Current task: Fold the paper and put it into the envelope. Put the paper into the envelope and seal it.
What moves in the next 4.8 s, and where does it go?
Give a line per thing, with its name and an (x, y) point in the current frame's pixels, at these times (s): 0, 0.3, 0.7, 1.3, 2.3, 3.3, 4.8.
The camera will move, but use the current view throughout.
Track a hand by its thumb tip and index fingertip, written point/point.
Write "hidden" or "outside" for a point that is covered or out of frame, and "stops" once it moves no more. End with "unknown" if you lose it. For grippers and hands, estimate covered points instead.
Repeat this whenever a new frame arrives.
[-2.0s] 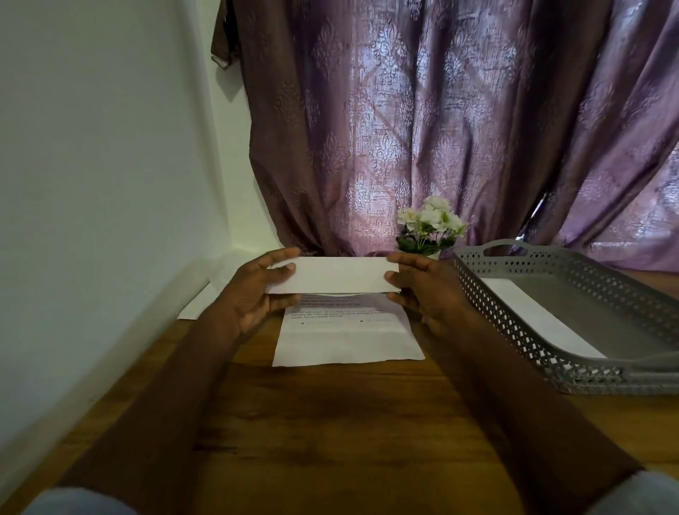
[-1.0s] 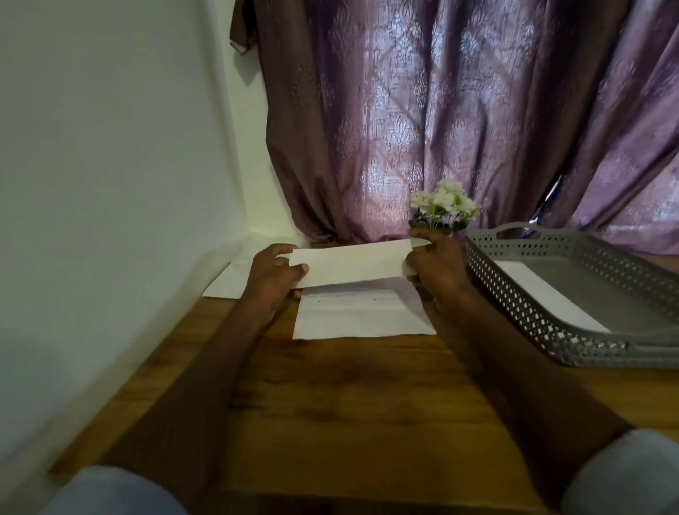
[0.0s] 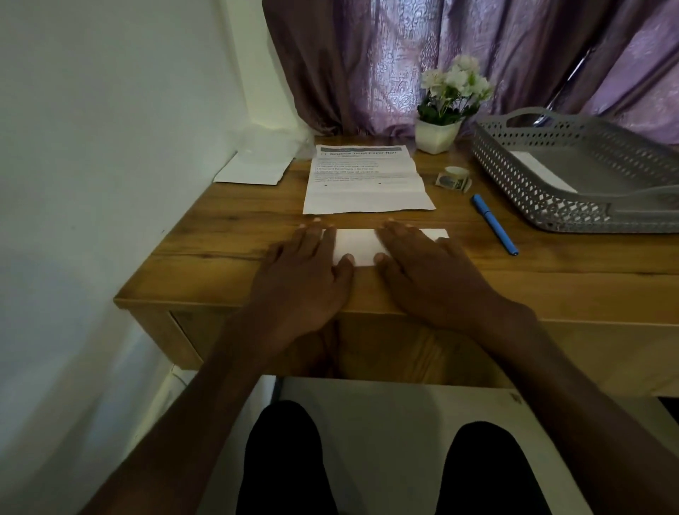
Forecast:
folded white paper: (366, 246) (369, 248) (382, 247) (387, 245) (369, 162) (357, 184) (357, 184)
long white envelope: (258, 166) (258, 166) (258, 166) (258, 166) (258, 166) (250, 165) (289, 192)
left hand: (350, 255)/(332, 221) (338, 245)/(304, 224) (356, 258)/(348, 222) (372, 266)/(344, 226) (309, 154)/(301, 155) (236, 175)/(242, 157) (327, 117)/(336, 121)
right hand: (381, 255)/(383, 222) (416, 250)/(438, 220) (411, 252)/(437, 228) (415, 249)/(437, 228) (384, 152)/(403, 140) (252, 178)/(258, 176) (374, 110)/(375, 96)

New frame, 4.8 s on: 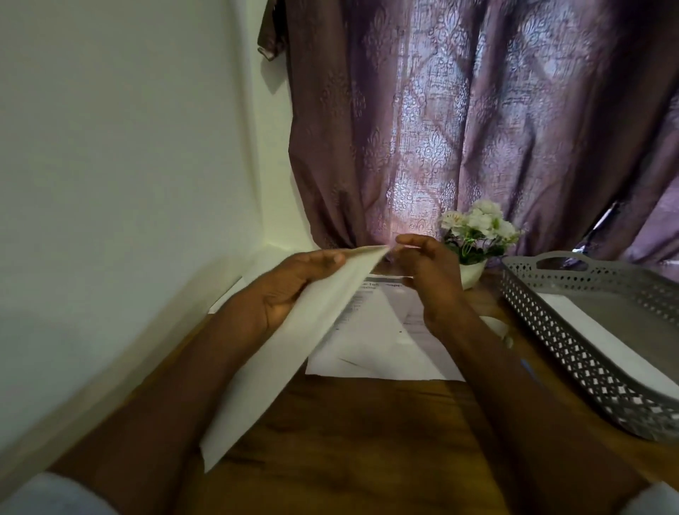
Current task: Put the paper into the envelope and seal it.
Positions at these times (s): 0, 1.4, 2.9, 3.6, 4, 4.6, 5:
folded white paper: (377, 340) (425, 255) (411, 251) (391, 253) (386, 257) (387, 265) (391, 267)
long white envelope: (292, 342) (309, 365) (332, 397) (330, 399) (330, 396) (331, 387) (326, 385)
left hand: (343, 263)/(352, 263) (325, 266)/(326, 281) (379, 309)/(374, 296) (379, 308)/(379, 298) (379, 298)/(376, 289) (374, 296)/(371, 292) (369, 295)/(367, 291)
right hand: (395, 254)/(395, 240) (423, 247)/(430, 240) (407, 259)/(409, 239) (390, 247)/(385, 235) (394, 241)/(386, 233) (408, 249)/(418, 241) (401, 271)/(402, 267)

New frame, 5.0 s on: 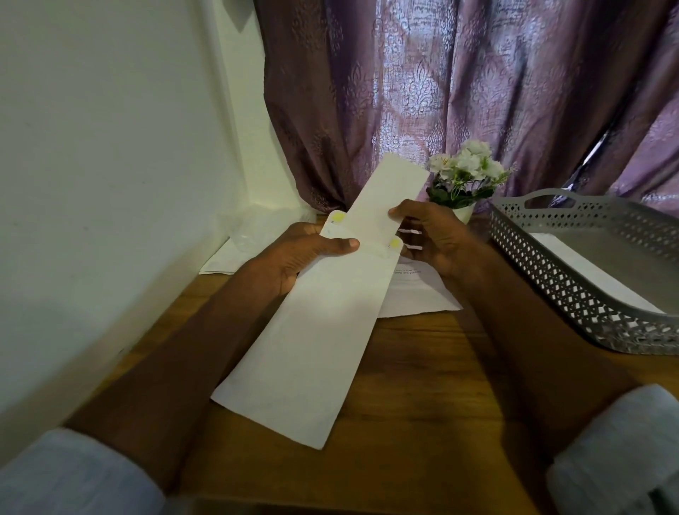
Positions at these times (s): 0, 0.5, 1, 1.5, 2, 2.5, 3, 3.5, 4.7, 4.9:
folded white paper: (378, 210) (375, 221) (369, 229) (364, 236) (370, 223) (368, 225) hidden hidden hidden hidden
long white envelope: (320, 329) (319, 329) (318, 333) (316, 334) (325, 326) (326, 324) (325, 323) (326, 313) stops
left hand: (357, 241)/(355, 237) (357, 245)/(355, 240) (358, 244)/(355, 239) (357, 244)/(353, 241) (357, 245)/(355, 241) (354, 251)/(355, 245) (354, 251)/(354, 245) (335, 222)/(343, 232) (346, 218)/(345, 230) (344, 217)/(342, 229)
right hand: (388, 215)/(390, 212) (392, 203)/(394, 205) (382, 214)/(386, 214) (366, 230)/(368, 226) (375, 240)/(370, 224) (372, 235)/(373, 220) (371, 234)/(373, 221) (372, 214)/(366, 209) (360, 194)/(373, 223) (358, 204)/(367, 224)

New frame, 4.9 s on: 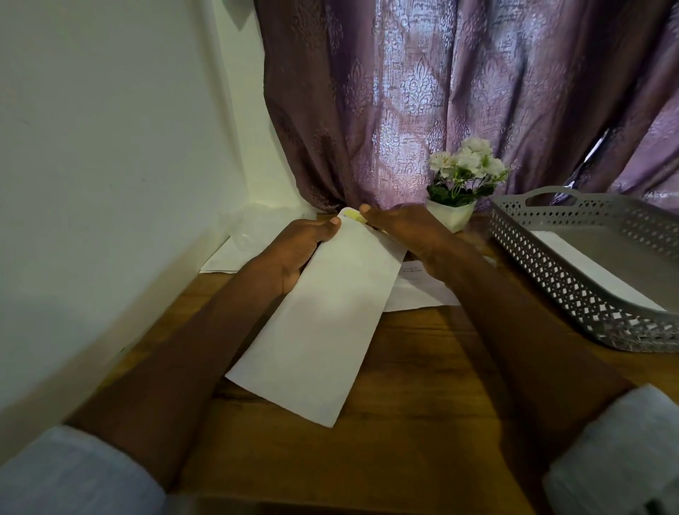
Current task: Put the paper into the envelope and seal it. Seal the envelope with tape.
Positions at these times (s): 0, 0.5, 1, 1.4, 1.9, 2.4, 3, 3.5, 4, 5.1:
long white envelope: (330, 315) (337, 312) (336, 316) (336, 321) (338, 311) (350, 323) (343, 326) (365, 276) (332, 331) (369, 352)
left hand: (345, 215)/(342, 227) (335, 231)/(339, 217) (334, 221)/(329, 212) (333, 217)/(330, 223) (322, 220)/(314, 219) (300, 222)/(313, 222) (328, 227)/(328, 230) (294, 199)/(290, 206) (247, 343)/(251, 346) (317, 373)/(296, 322)
right hand: (358, 202)/(367, 222) (374, 231)/(367, 217) (362, 230)/(362, 222) (358, 235)/(360, 222) (376, 207)/(376, 215) (368, 230)/(365, 214) (350, 238)/(346, 226) (376, 266)/(371, 253) (398, 349)/(382, 333) (436, 373)/(441, 325)

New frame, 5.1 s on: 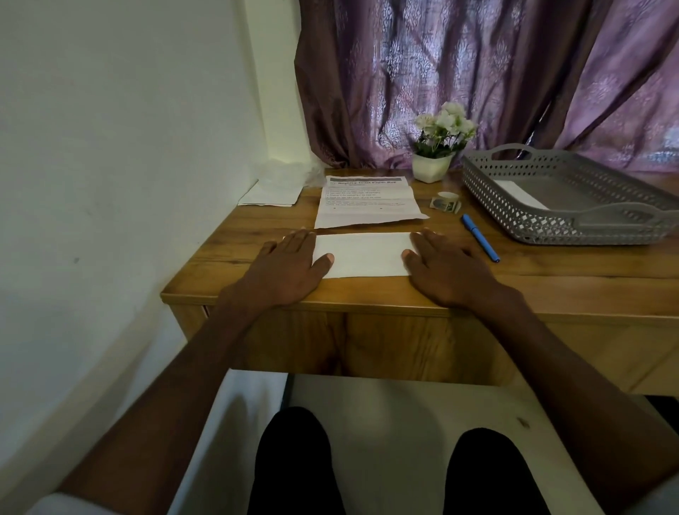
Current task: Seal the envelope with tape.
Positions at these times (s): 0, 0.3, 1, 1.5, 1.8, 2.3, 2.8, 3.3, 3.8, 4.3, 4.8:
small roll of printed tape: (446, 202) (446, 202) (440, 199) (437, 197) (413, 184) (398, 177) (401, 181) (424, 187) (437, 180) hidden hidden
left hand: (329, 255)/(313, 230) (332, 252)/(326, 224) (403, 179)/(401, 172) (400, 180)/(400, 172) (406, 171)/(407, 168) (395, 164)/(395, 167) (397, 167)/(395, 170) (389, 156)/(390, 163) (395, 162)/(395, 163) (396, 160)/(399, 162) (390, 151)/(394, 160)
right hand: (406, 254)/(413, 232) (404, 251)/(417, 230) (428, 192)/(430, 196) (430, 196)/(430, 196) (418, 184)/(406, 173) (404, 195)/(393, 170) (403, 187)/(397, 175) (420, 186)/(424, 180) (426, 177)/(432, 170) (401, 165)/(400, 165) (402, 162)/(402, 164)

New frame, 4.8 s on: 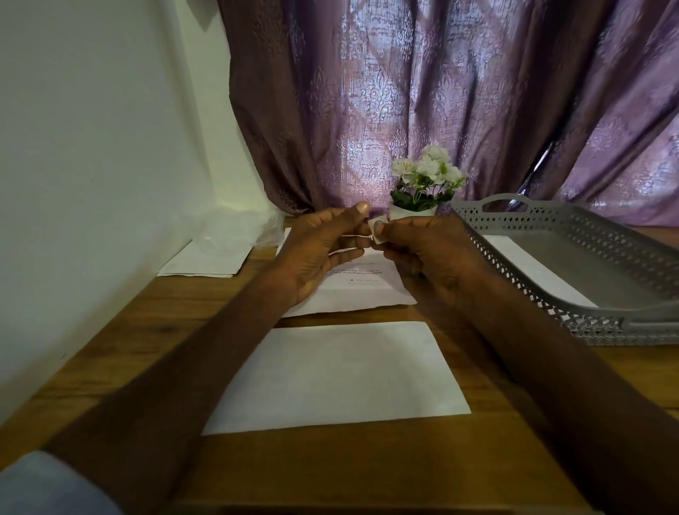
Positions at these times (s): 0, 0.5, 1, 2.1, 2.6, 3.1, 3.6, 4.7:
short piece of printed tape: (378, 228) (374, 230) (373, 228) (375, 223) (374, 227) (371, 230) (373, 236) (429, 309)
left hand: (360, 212)/(367, 220) (368, 223)/(370, 223) (370, 222)/(369, 222) (367, 219)/(367, 223) (368, 224)/(366, 222) (365, 224)/(363, 225) (367, 230)/(367, 229) (385, 252)/(380, 248)
right hand: (377, 227)/(378, 228) (371, 234)/(373, 233) (372, 229)/(376, 233) (369, 232)/(369, 232) (368, 239)/(371, 239) (370, 231)/(375, 234) (372, 234)/(376, 235) (423, 299)/(419, 297)

